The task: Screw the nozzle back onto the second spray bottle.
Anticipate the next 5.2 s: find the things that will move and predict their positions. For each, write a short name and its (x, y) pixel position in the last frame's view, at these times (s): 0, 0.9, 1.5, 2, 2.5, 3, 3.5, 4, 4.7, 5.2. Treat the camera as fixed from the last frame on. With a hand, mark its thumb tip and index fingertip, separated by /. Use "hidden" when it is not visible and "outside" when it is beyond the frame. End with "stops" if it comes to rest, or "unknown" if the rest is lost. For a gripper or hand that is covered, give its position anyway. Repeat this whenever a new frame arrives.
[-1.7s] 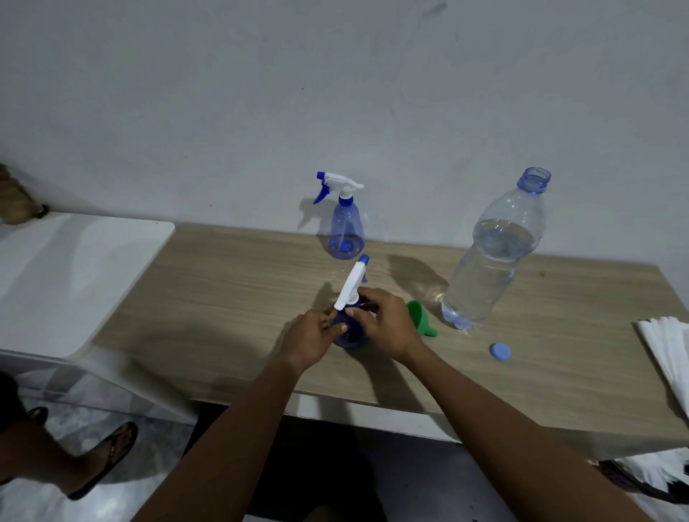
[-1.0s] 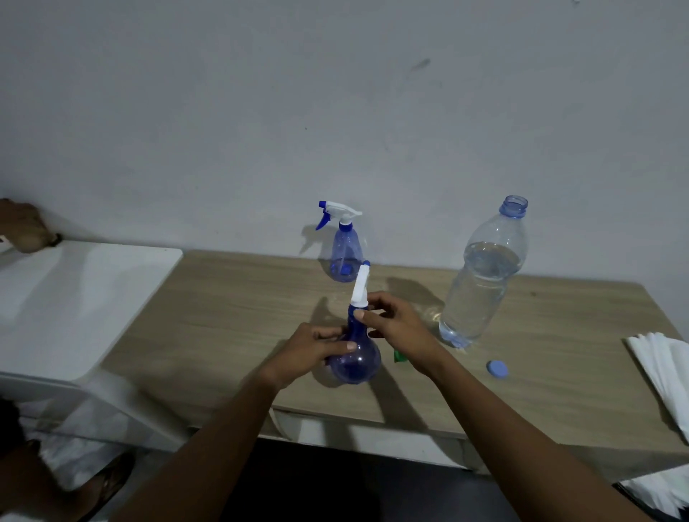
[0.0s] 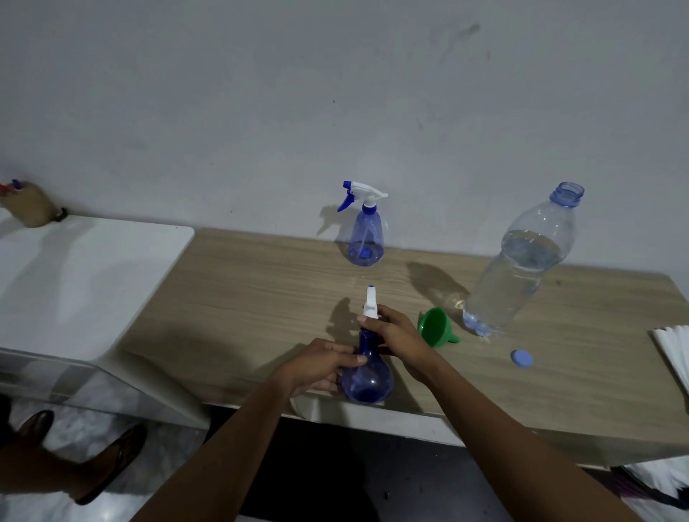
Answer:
round blue spray bottle: (368, 366) (366, 357) (364, 355) (362, 357) (363, 359) (364, 359) (372, 327) (396, 271) (408, 247) (411, 242)
left hand: (366, 360)/(367, 353) (360, 353)/(362, 350) (360, 354)/(361, 350) (358, 357)/(359, 354) (359, 358)/(360, 354) (360, 358)/(361, 355) (371, 335)/(366, 319) (389, 295)/(382, 274) (399, 266)/(402, 255) (399, 268)/(403, 258)
right hand: (357, 318)/(357, 315) (344, 310)/(355, 313) (344, 309)/(353, 310) (343, 312)/(354, 319) (344, 313)/(355, 319) (345, 311)/(357, 319) (364, 300)/(382, 293) (397, 258)/(400, 247) (411, 252)/(411, 234) (417, 249)/(432, 232)

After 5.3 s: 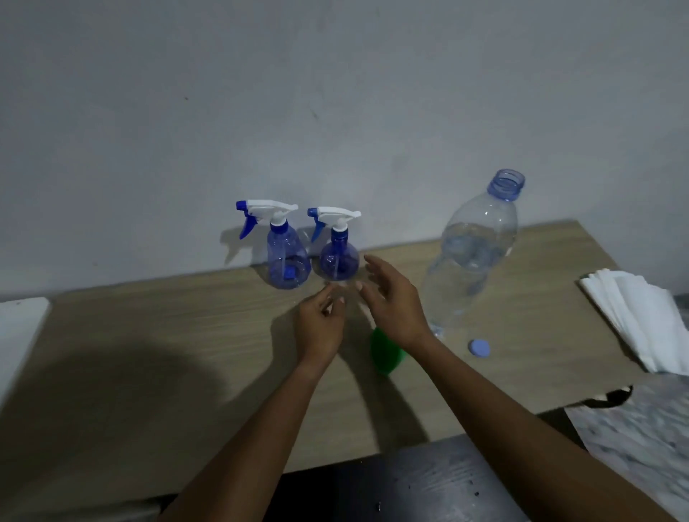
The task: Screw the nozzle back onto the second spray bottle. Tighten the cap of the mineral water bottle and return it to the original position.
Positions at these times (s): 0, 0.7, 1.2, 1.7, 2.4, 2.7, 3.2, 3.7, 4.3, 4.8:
clear plastic water bottle: (469, 252) (469, 252) (486, 273) (483, 271) (481, 272) (481, 272) (483, 271) (483, 275) (488, 274) (467, 256)
light blue bottle cap: (479, 348) (486, 347) (559, 184) (523, 180) (526, 186) (525, 184) (531, 186) (537, 190) (543, 189) (503, 182)
green plastic funnel: (386, 351) (386, 351) (386, 351) (386, 351) (386, 351) (386, 351) (386, 351) (386, 351) (386, 351) (399, 344)
left hand: (340, 300)/(337, 284) (487, 301)/(453, 268) (525, 259)/(451, 208) (512, 254)/(456, 205) (509, 255)/(453, 207) (509, 254)/(454, 206) (507, 255)/(451, 207) (508, 259)/(460, 209) (504, 271)/(442, 216) (427, 381)/(398, 320)
right hand: (358, 283)/(362, 256) (484, 351)/(476, 342) (553, 200)/(541, 174) (524, 183)/(496, 165) (503, 194)/(509, 184) (501, 195)/(499, 182) (494, 194)/(522, 183) (494, 204)/(533, 189) (505, 215)/(496, 193) (450, 314)/(470, 258)

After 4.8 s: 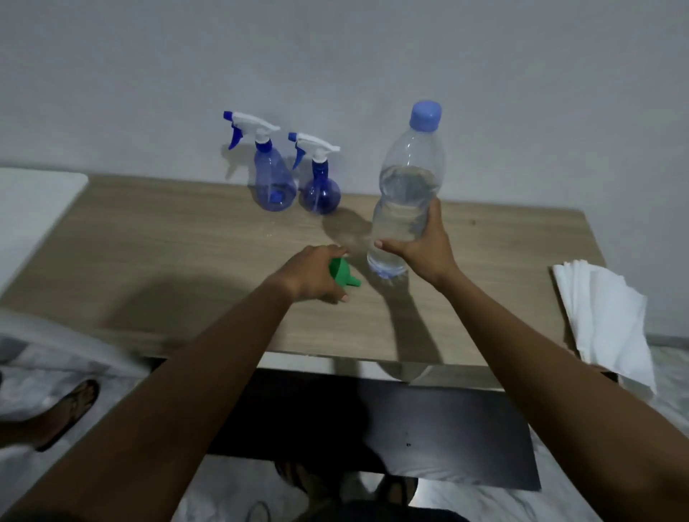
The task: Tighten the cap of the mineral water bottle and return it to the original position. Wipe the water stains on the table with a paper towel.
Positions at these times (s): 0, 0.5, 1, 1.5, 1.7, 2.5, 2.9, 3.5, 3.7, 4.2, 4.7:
clear plastic water bottle: (406, 197) (406, 197) (424, 174) (424, 143) (422, 140) (416, 145) stops
light blue bottle cap: (425, 115) (425, 117) (444, 92) (445, 63) (442, 59) stops
green plastic funnel: (342, 273) (341, 262) (352, 215) (364, 205) stops
left hand: (348, 302)/(345, 251) (348, 277)/(330, 254) (365, 219)/(346, 211) (376, 210)/(357, 207) (374, 210)/(357, 208) (379, 224)/(359, 213) (424, 238)/(402, 219) (507, 261)/(482, 235) (556, 281)/(534, 253) (621, 340)/(611, 311) (606, 349)/(601, 314)
right hand: (377, 245)/(411, 200) (377, 241)/(414, 199) (396, 212)/(426, 178) (397, 179)/(429, 149) (393, 177)/(427, 143) (402, 206)/(443, 173) (460, 230)/(490, 203) (548, 263)/(568, 241) (592, 286)/(608, 270) (646, 342)/(646, 342) (659, 342)/(650, 336)

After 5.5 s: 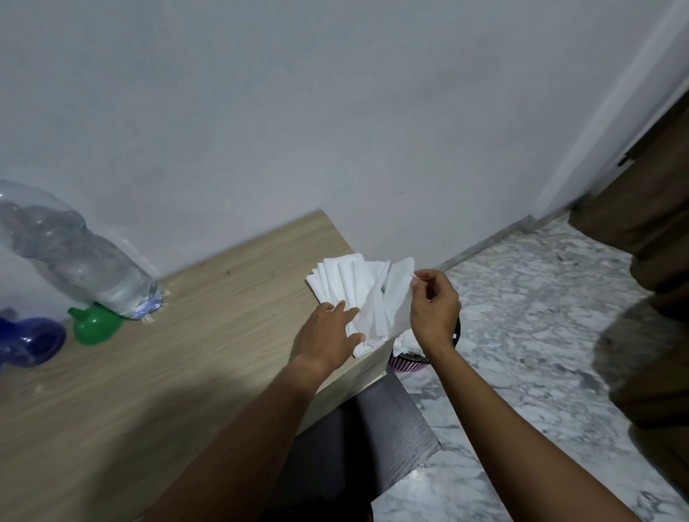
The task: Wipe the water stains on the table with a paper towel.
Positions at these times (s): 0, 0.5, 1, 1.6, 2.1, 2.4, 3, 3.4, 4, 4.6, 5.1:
single white paper towel: (394, 296) (401, 264) (186, 344) outside outside outside (51, 381) (55, 380) (53, 459) (65, 440) (88, 361)
left hand: (363, 330)/(355, 303) (363, 327)/(355, 302) (146, 410)/(142, 385) outside outside outside (57, 514)/(19, 454) (61, 510)/(23, 453) (60, 512)/(19, 453) (68, 496)/(20, 453) (98, 479)/(63, 421)
right hand: (418, 282)/(415, 277) (414, 244)/(409, 237) (192, 322)/(181, 324) outside outside outside (84, 388)/(71, 376) (67, 403)/(80, 379) (80, 472)/(75, 446) (98, 453)/(89, 435) (120, 358)/(121, 366)

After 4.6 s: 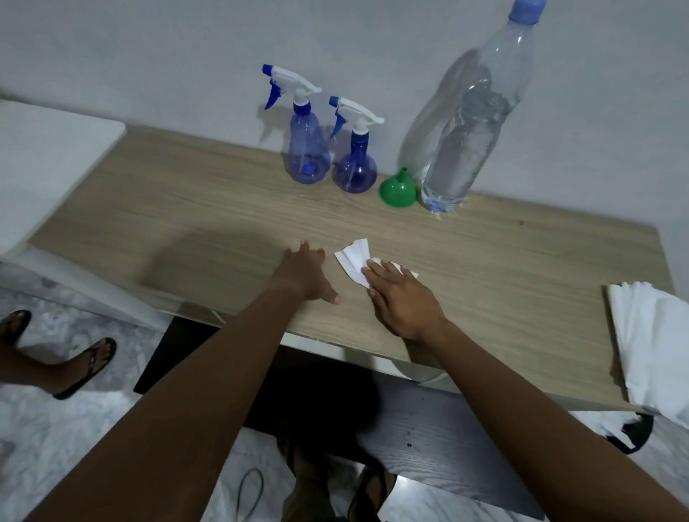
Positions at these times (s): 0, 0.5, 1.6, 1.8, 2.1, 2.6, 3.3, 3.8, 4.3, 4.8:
single white paper towel: (357, 262) (403, 218) (311, 198) (309, 199) (284, 188) (296, 259) (360, 272) (416, 245) (396, 278) (307, 277)
left hand: (339, 299)/(321, 245) (358, 305)/(350, 245) (265, 286)/(253, 238) (264, 288)/(254, 236) (264, 286)/(254, 235) (264, 288)/(251, 239) (333, 316)/(310, 272) (378, 318)/(359, 264) (378, 320)/(360, 267) (280, 319)/(256, 274)
right hand: (372, 289)/(365, 270) (424, 233)/(415, 238) (328, 207)/(323, 210) (320, 214)/(318, 220) (287, 199)/(291, 201) (308, 272)/(302, 265) (384, 289)/(368, 285) (424, 272)/(417, 262) (415, 301)/(405, 293) (310, 305)/(314, 287)

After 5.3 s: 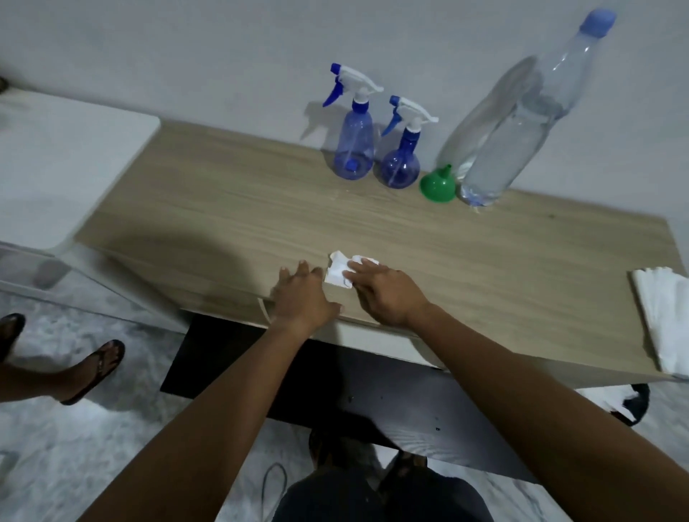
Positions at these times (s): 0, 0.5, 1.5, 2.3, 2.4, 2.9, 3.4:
single white paper towel: (342, 270) (518, 276) outside outside outside outside outside
left hand: (344, 308)/(321, 272) (474, 321)/(458, 284) outside/(682, 300) outside outside outside outside
right hand: (359, 285)/(348, 282) (534, 296)/(531, 280) outside outside outside outside outside

